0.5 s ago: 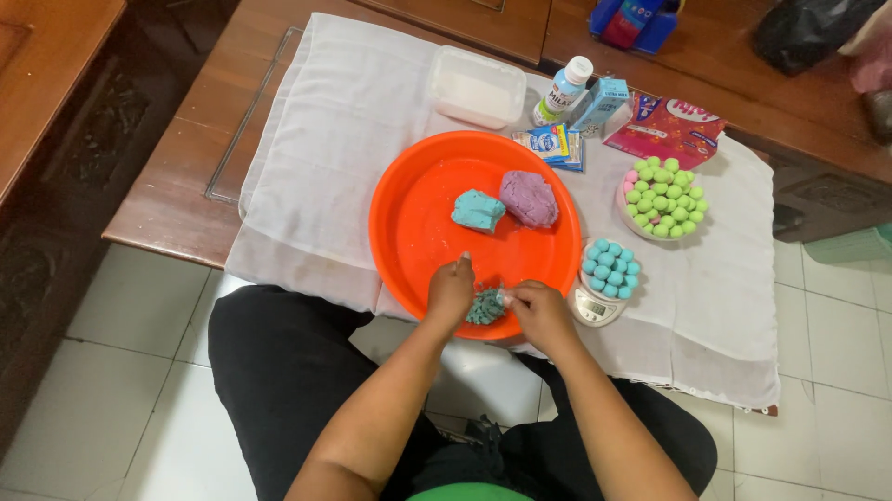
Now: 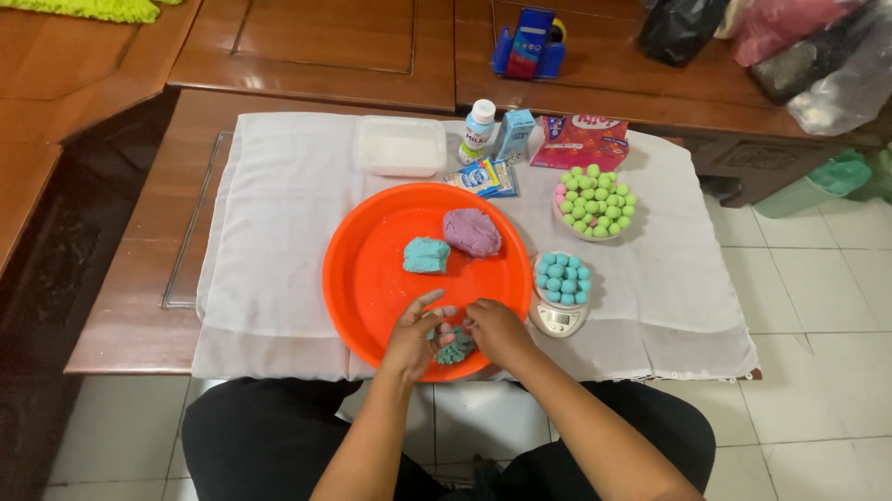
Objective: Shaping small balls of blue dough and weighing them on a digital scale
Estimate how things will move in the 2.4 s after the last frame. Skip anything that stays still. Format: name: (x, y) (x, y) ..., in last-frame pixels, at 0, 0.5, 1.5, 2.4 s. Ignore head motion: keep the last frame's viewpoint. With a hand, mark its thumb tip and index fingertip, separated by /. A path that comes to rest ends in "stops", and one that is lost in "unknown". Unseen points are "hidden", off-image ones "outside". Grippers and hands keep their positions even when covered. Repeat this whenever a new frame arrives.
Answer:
small piece of blue dough: (432, 334) (443, 311) (432, 321) (424, 321)
left hand: (439, 314)/(440, 293) (436, 292)/(448, 295) (431, 290)/(449, 302) (412, 290)/(436, 302)
right hand: (473, 330)/(470, 326) (532, 260)/(493, 264) (526, 265)/(486, 272) (466, 322)/(467, 291)

